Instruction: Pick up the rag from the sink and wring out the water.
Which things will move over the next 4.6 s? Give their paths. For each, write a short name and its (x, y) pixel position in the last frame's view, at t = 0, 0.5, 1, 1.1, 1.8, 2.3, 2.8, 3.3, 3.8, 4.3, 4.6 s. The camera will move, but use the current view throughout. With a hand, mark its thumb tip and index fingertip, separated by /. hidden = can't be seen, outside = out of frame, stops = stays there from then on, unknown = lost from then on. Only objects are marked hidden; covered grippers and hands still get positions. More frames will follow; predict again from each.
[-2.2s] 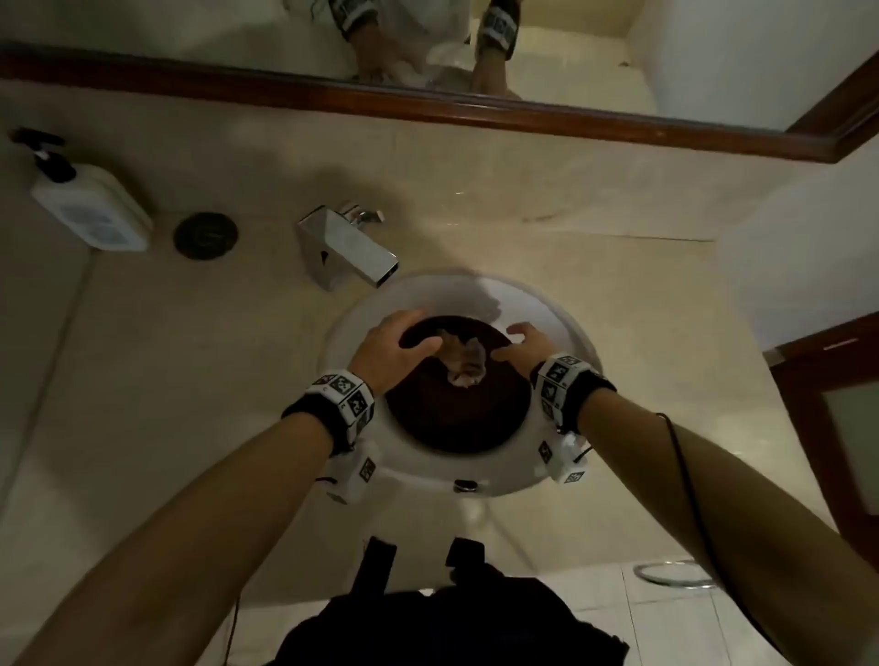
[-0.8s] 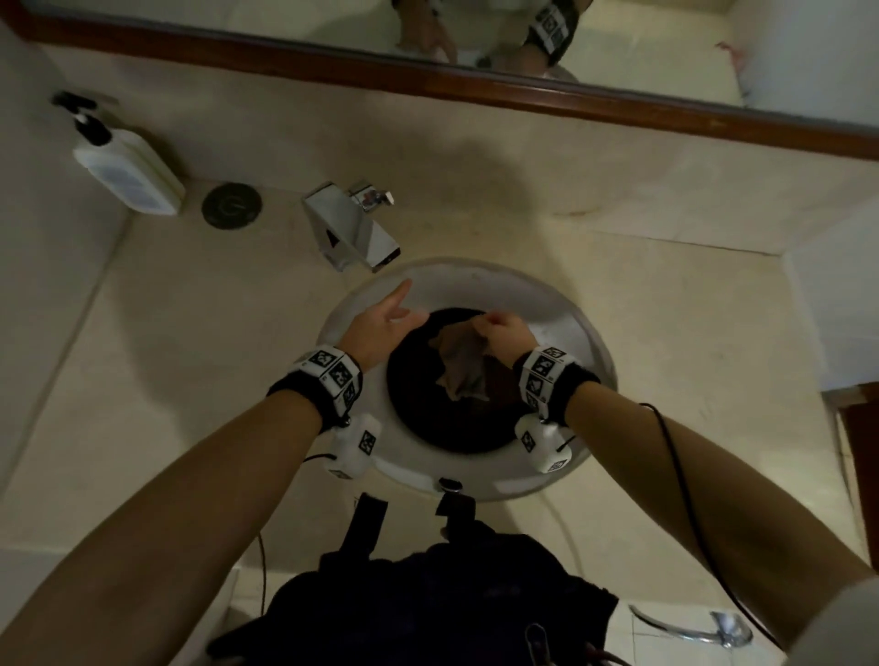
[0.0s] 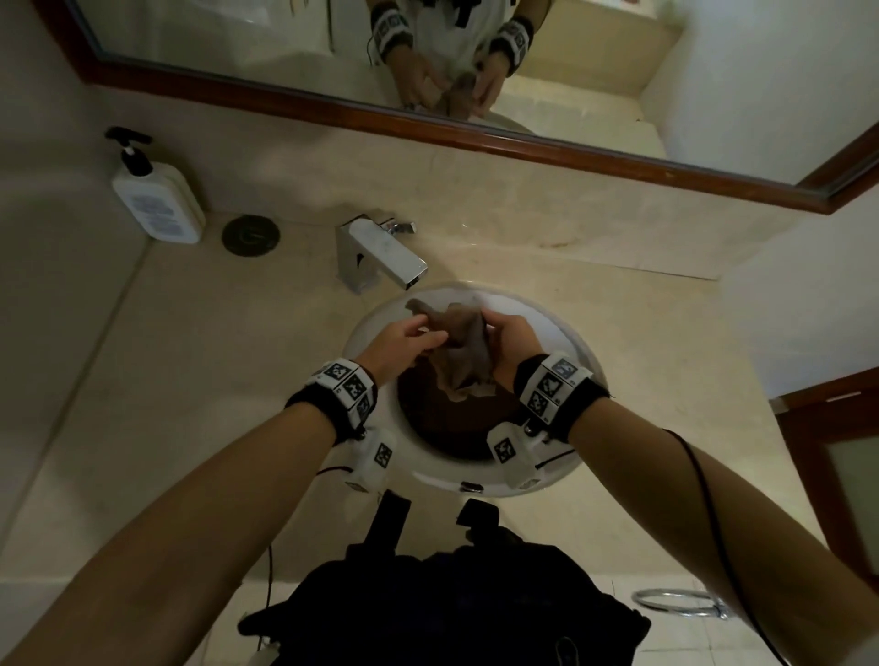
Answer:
brown cloth rag: (459, 350) (411, 335) (358, 356) (348, 358) (250, 304) (229, 260) (226, 200) (185, 163) (162, 139) (165, 143) (170, 147)
left hand: (444, 336)/(451, 333) (397, 352)/(387, 298) (323, 351)/(326, 288) (315, 354)/(326, 307) (255, 270)/(269, 266) (223, 245)/(236, 211) (153, 174)/(157, 169) (156, 134)/(141, 127) (180, 150)/(133, 123) (185, 157)/(137, 131) (183, 153)/(139, 132)
right hand: (482, 311)/(456, 322) (443, 320)/(443, 301) (384, 327)/(389, 332) (368, 316)/(376, 324) (309, 261)/(321, 253) (247, 232)/(247, 252) (258, 194)/(253, 198) (215, 158)/(191, 168) (209, 140)/(169, 154) (217, 141)/(170, 155) (220, 139)/(174, 156)

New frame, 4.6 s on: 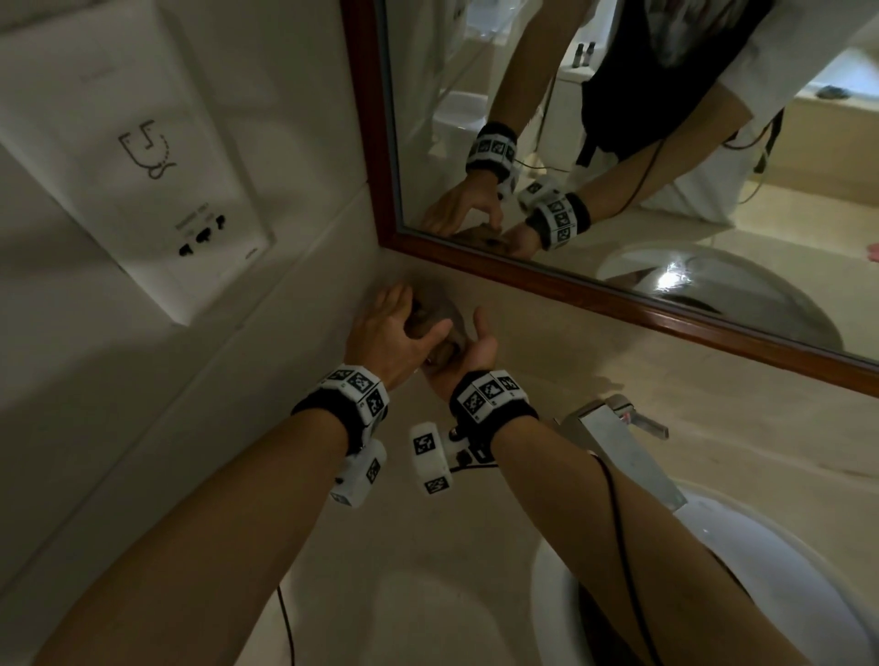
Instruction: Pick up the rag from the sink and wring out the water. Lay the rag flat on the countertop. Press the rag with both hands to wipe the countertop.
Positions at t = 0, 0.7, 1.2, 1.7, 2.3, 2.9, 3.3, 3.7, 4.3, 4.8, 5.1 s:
brown cloth rag: (439, 324) (467, 380) (453, 464) (430, 479) (450, 487) (456, 467) (455, 432) (453, 495) (434, 572) (436, 463) (442, 409)
left hand: (443, 321)/(405, 286) (447, 333)/(448, 349) (444, 404)/(448, 413) (442, 431)/(442, 440) (416, 498)/(415, 478) (453, 492)/(445, 443) (449, 441)/(445, 401) (446, 513)/(441, 464) (449, 597)/(395, 549) (435, 474)/(406, 430) (446, 423)/(424, 383)
right hand: (475, 306)/(429, 313) (521, 342)/(460, 348) (482, 439)/(453, 449) (462, 481)/(449, 461) (489, 519)/(483, 498) (468, 505)/(480, 462) (465, 459)/(479, 427) (463, 533)/(478, 487) (466, 623)/(461, 567) (448, 511)/(455, 465) (456, 446)/(468, 411)

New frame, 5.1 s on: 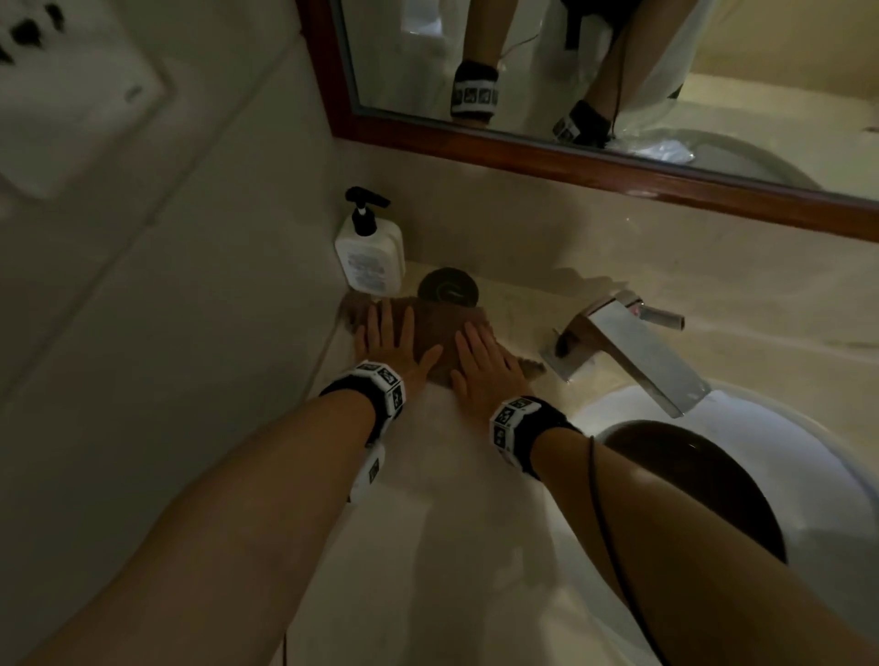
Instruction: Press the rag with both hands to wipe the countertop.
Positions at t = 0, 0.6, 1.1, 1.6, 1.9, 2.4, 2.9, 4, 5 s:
brown cloth rag: (431, 334) (460, 376) (495, 429) (519, 357) (514, 367) (436, 459) (411, 389) (384, 493) (497, 371)
left hand: (437, 348)/(407, 309) (460, 388)/(435, 341) (491, 440)/(481, 391) (516, 372)/(518, 328) (517, 380)/(512, 336) (430, 479)/(412, 424) (404, 396)/(385, 352) (386, 518)/(354, 468) (498, 391)/(488, 344)
right hand: (451, 369)/(459, 332) (474, 415)/(486, 373) (513, 489)/(517, 427) (529, 414)/(536, 377) (526, 423)/(532, 381) (461, 511)/(445, 462) (424, 420)/(427, 380) (411, 538)/(414, 500) (516, 412)/(521, 381)

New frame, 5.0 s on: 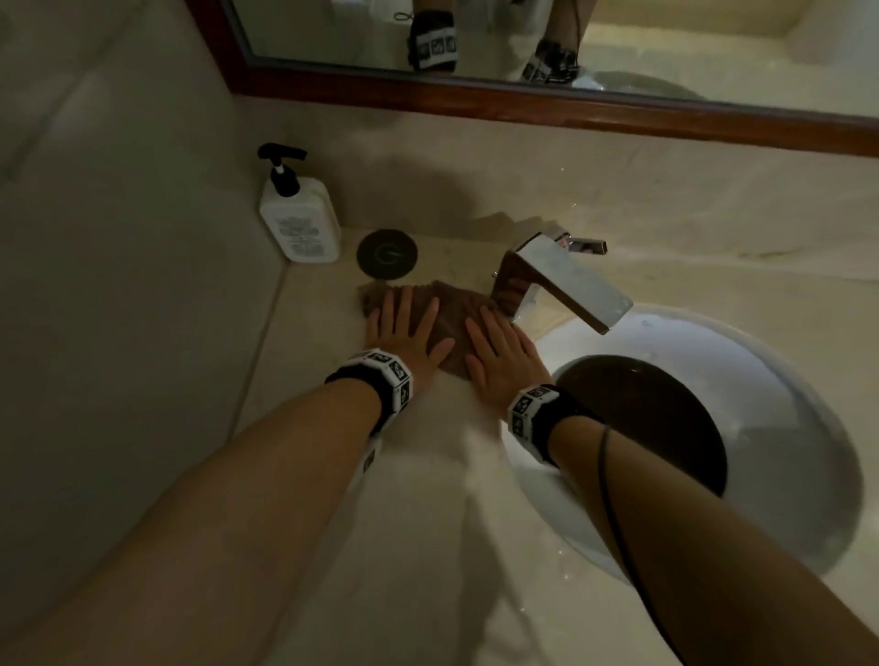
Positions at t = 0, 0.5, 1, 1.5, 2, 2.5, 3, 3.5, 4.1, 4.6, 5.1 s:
brown cloth rag: (445, 321) (456, 426) (447, 492) (408, 393) (391, 333) (342, 460) (368, 531) (376, 402) (463, 344) (469, 328) (451, 405)
left hand: (448, 341)/(433, 298) (455, 443)/(432, 391) (449, 492)/(418, 441) (410, 392)/(394, 349) (390, 333)/(379, 295) (342, 460)/(310, 415) (362, 540)/(334, 490) (375, 405)/(359, 361) (469, 349)/(450, 313) (471, 338)/(450, 297) (458, 414)/(441, 367)
right hand: (466, 356)/(470, 329) (472, 473)/(481, 421) (465, 527)/(463, 472) (421, 426)/(427, 379) (401, 360)/(405, 323) (361, 506)/(357, 443) (394, 583)/(391, 528) (391, 441)/(393, 394) (476, 382)/(488, 340) (482, 373)/(491, 341) (472, 453)/(475, 395)

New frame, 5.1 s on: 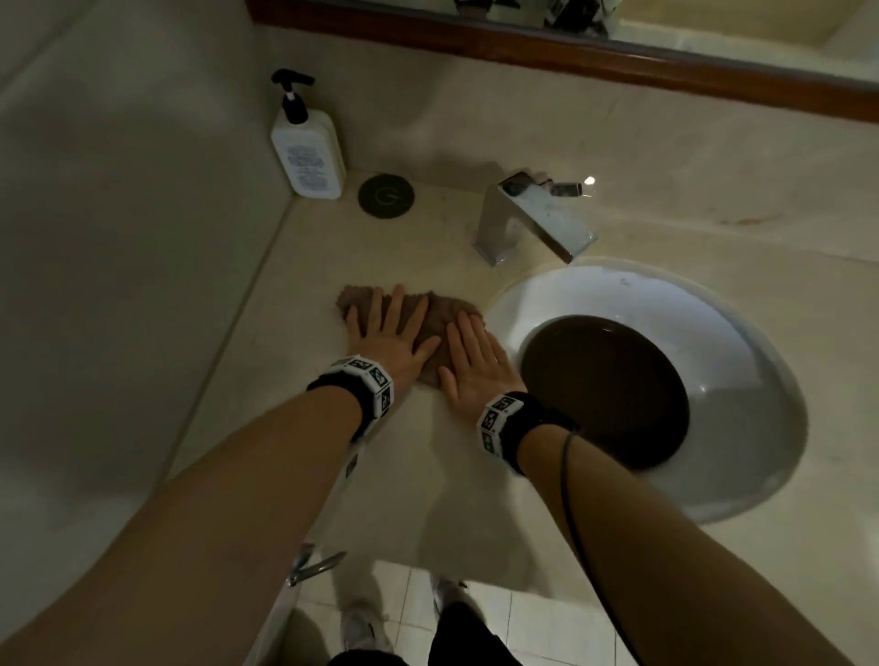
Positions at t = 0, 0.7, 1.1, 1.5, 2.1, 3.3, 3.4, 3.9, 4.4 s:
brown cloth rag: (429, 330) (350, 457) (326, 378) (315, 300) (281, 379) (382, 328) (386, 311) (398, 357) (431, 502)
left hand: (434, 339)/(424, 298) (349, 459)/(339, 409) (326, 381)/(312, 340) (305, 299)/(289, 287) (277, 389)/(258, 352) (377, 330)/(359, 295) (377, 314)/(359, 281) (398, 365)/(378, 328) (425, 507)/(413, 452)
right hand: (441, 367)/(452, 325) (352, 502)/(363, 444) (328, 415)/(336, 373) (317, 329)/(317, 292) (276, 412)/(288, 367) (399, 349)/(397, 314) (398, 332)/(397, 300) (417, 385)/(422, 355) (441, 551)/(448, 487)

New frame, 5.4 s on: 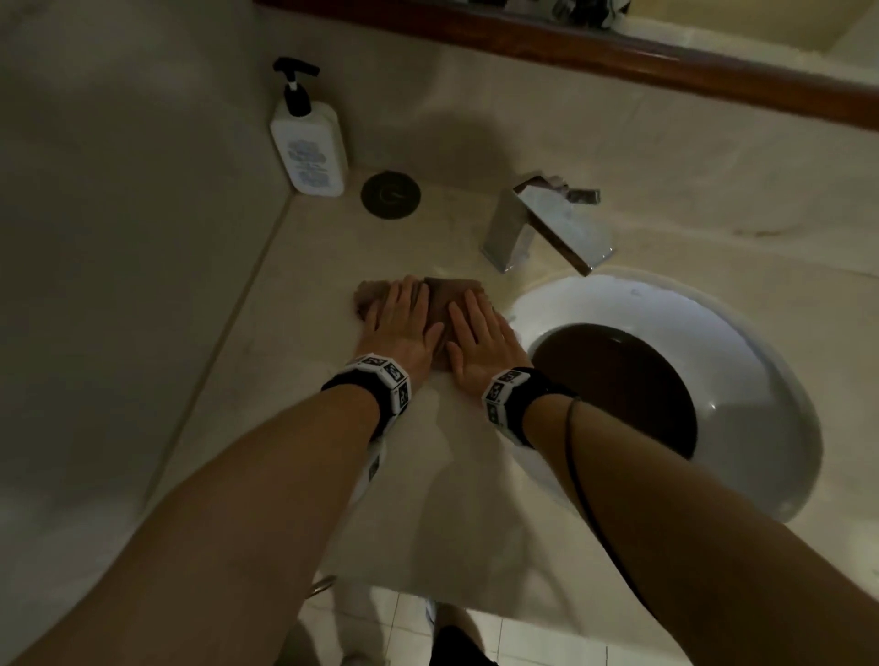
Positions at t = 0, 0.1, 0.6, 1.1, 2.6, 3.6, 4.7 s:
brown cloth rag: (438, 316) (436, 301) (367, 329) (289, 463) (530, 510) (821, 582) outside
left hand: (436, 325)/(420, 287) (433, 309)/(418, 270) (360, 335)/(348, 299) (284, 470)/(265, 425) (527, 515)/(505, 457) (826, 603)/(802, 534) outside
right hand: (447, 342)/(454, 307) (446, 327)/(456, 303) (380, 356)/(379, 314) (302, 499)/(303, 442) (548, 556)/(547, 496) (849, 638)/(822, 573) outside

